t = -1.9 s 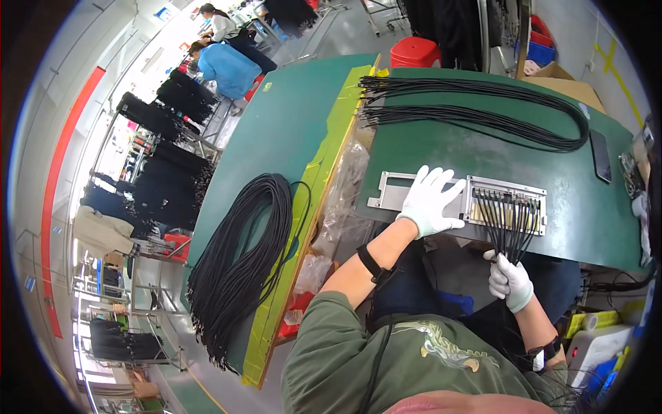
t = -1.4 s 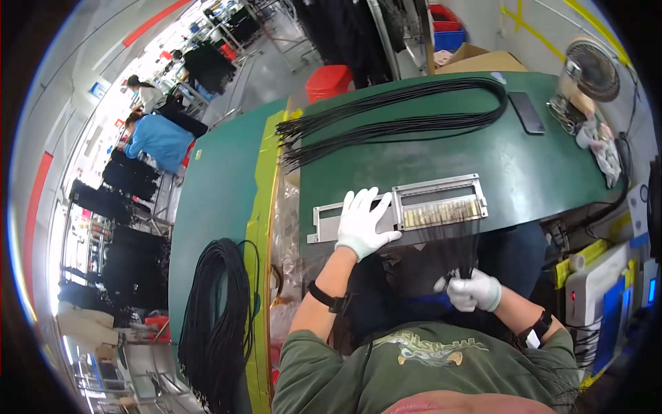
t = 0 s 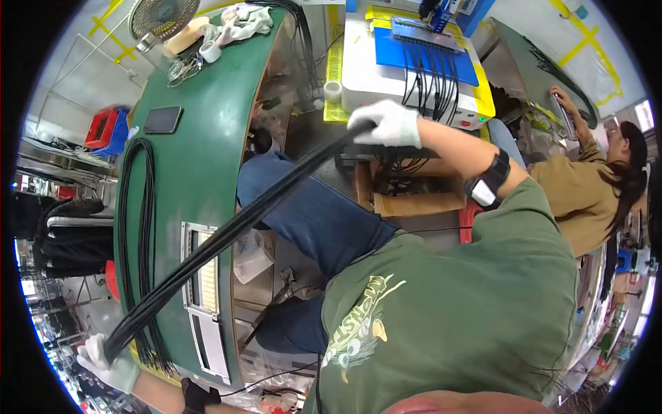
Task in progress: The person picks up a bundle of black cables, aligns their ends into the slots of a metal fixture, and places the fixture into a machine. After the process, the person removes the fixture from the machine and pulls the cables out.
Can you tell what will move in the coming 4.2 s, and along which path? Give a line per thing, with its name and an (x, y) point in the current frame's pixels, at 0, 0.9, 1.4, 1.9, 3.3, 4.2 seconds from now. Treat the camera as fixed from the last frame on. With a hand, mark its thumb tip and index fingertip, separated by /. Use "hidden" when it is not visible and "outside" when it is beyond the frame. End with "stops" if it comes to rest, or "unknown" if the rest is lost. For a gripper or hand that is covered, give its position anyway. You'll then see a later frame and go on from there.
black cable bundle: (230, 230) (320, 55) (174, 223) (86, 294) (163, 279) (148, 287)
left hand: (86, 357)/(93, 363) (243, 143)/(248, 120) (158, 301)/(153, 244) (94, 386)/(89, 360) (180, 350)/(144, 344) (188, 340)/(171, 337)

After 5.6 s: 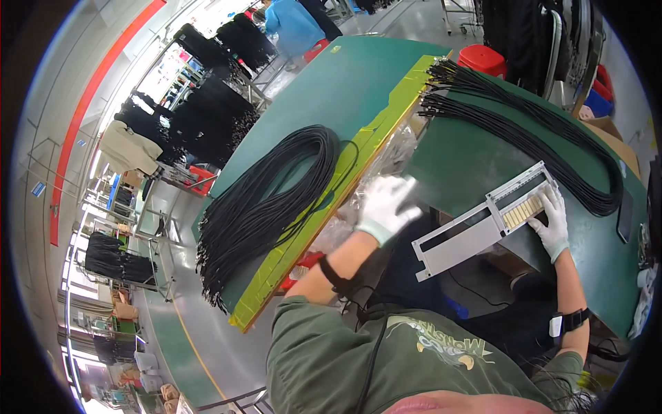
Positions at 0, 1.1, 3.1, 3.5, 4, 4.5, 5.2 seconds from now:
left hand: (418, 212)/(411, 180) (335, 175)/(320, 167) (323, 151)/(320, 154) (320, 150)/(318, 155) (313, 148)/(312, 151) (322, 151)/(319, 153) (318, 149)/(315, 155)

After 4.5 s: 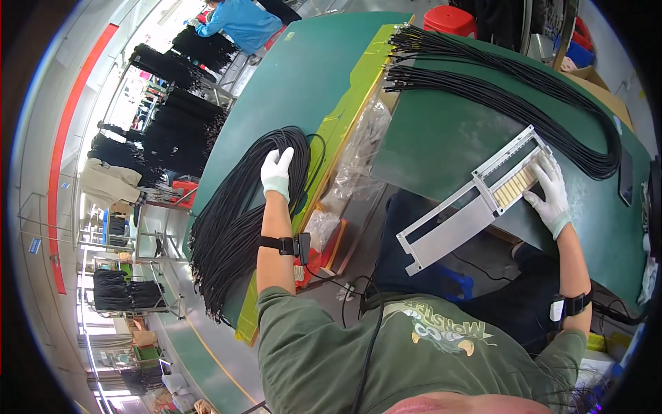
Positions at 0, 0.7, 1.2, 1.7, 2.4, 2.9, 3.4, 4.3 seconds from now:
left hand: (290, 150)/(288, 152) (286, 148)/(285, 153) (286, 148)/(282, 153) (288, 149)/(283, 152) (280, 145)/(283, 151) (275, 146)/(282, 151) (273, 148)/(281, 152) (279, 147)/(283, 151)

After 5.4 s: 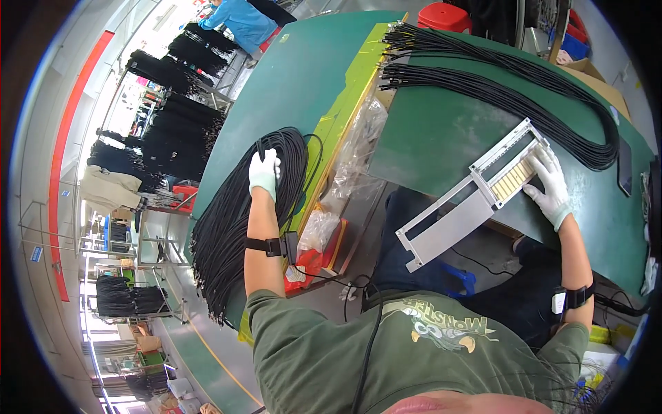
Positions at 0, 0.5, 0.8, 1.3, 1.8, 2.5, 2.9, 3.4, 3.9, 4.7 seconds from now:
black cable bundle: (259, 155) (267, 152) (266, 152) (249, 159) (261, 193) (279, 221) (297, 223) (311, 199) (405, 189) (588, 228)
left hand: (277, 147)/(275, 152) (285, 149)/(282, 156) (284, 149)/(277, 158) (261, 147)/(261, 153) (280, 184)/(281, 195) (335, 236)/(325, 228) (308, 209)/(309, 202) (194, 227)/(193, 220) (214, 186)/(215, 175) (496, 171)/(489, 160)

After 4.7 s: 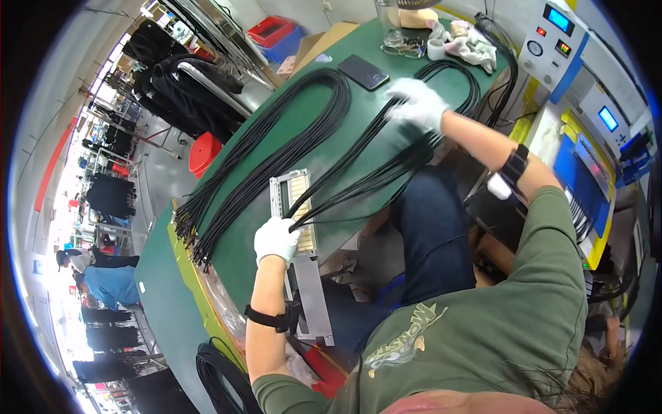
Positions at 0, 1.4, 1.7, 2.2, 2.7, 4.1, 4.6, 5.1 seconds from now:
black cable bundle: (388, 150) (388, 140) (391, 139) (391, 139) (388, 143) (388, 134) (388, 134) (381, 145)
left hand: (300, 230)/(291, 229) (321, 225)/(311, 219) (299, 260)/(278, 239) (296, 272)/(278, 253) (302, 274)/(276, 264) (303, 255)/(286, 235) (309, 250)/(291, 232) (303, 257)/(289, 239)
right hand: (391, 118)/(386, 94) (340, 204)/(332, 201) (341, 201)/(332, 198) (341, 201)/(330, 199) (341, 203)/(328, 200) (315, 168)/(310, 161) (313, 152)/(303, 146) (329, 223)/(301, 194)

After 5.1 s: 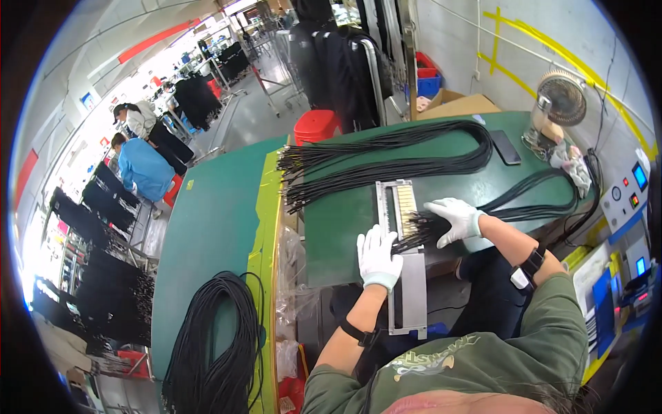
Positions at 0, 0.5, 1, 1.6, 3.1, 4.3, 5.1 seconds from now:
black cable bundle: (507, 205) (507, 207) (503, 207) (504, 207) (498, 203) (494, 209) (493, 208)
left hand: (395, 255)/(394, 234) (391, 259)/(390, 239) (387, 260)/(388, 238) (395, 247)/(385, 222) (390, 252)/(385, 247) (381, 251)/(381, 252) (393, 249)/(391, 239)
right hand: (438, 240)/(427, 205) (438, 240)/(427, 211) (435, 238)/(424, 209) (430, 239)/(424, 221) (425, 237)/(425, 231) (423, 244)/(425, 242) (422, 239)/(426, 236)

